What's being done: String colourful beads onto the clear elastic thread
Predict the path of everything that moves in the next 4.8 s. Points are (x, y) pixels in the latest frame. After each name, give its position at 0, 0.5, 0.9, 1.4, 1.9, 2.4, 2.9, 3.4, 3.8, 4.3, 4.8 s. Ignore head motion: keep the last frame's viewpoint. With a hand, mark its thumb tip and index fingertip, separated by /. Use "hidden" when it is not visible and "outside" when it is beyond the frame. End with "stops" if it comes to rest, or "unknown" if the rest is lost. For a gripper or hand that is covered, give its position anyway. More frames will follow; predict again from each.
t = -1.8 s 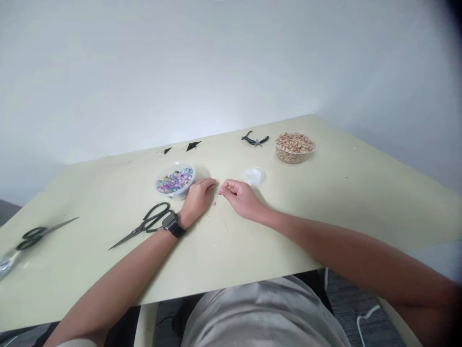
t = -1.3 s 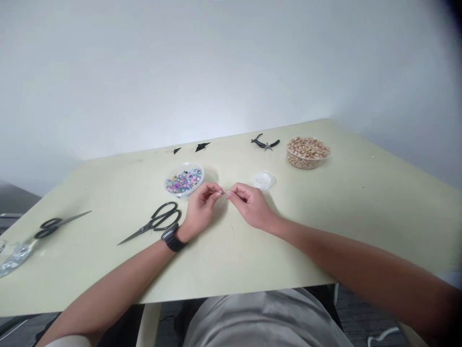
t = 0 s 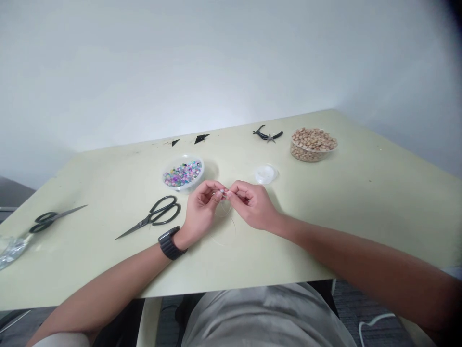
right hand: (227, 194)/(234, 203) (228, 196)/(231, 204) (227, 196)/(233, 204) (228, 196)/(236, 203) (233, 195)/(240, 203) (231, 199)/(240, 205) (230, 200)/(239, 205) (230, 199)/(237, 205) (227, 193)/(229, 201) (228, 191)/(225, 199) (227, 193)/(218, 182)

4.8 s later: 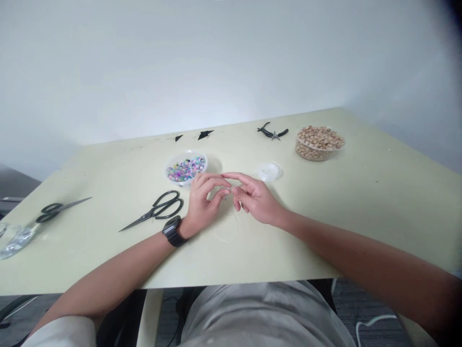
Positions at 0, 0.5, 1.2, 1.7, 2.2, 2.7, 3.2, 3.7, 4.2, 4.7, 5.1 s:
right hand: (231, 188)/(222, 178) (232, 189)/(222, 177) (236, 188)/(227, 175) (234, 191)/(226, 177) (238, 191)/(229, 177) (238, 191)/(231, 179) (237, 192)/(231, 180) (237, 192)/(231, 181) (237, 192)/(230, 180) (238, 196)/(229, 181) (238, 198)/(229, 182)

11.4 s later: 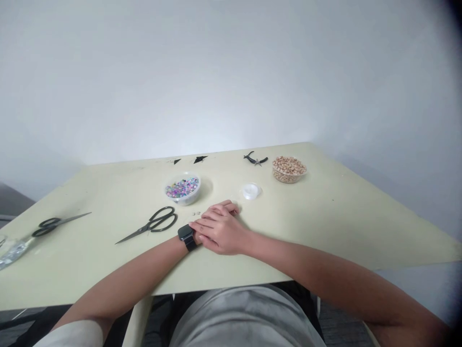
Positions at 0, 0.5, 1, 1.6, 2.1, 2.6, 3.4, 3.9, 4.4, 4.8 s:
right hand: (201, 238)/(190, 228) (201, 232)/(197, 228) (213, 216)/(205, 212) (222, 205)/(216, 201) (225, 206)/(220, 205) (226, 206)/(221, 207) (226, 207)/(222, 209) (224, 206)/(224, 207) (229, 210)/(227, 214) (228, 212)/(228, 215)

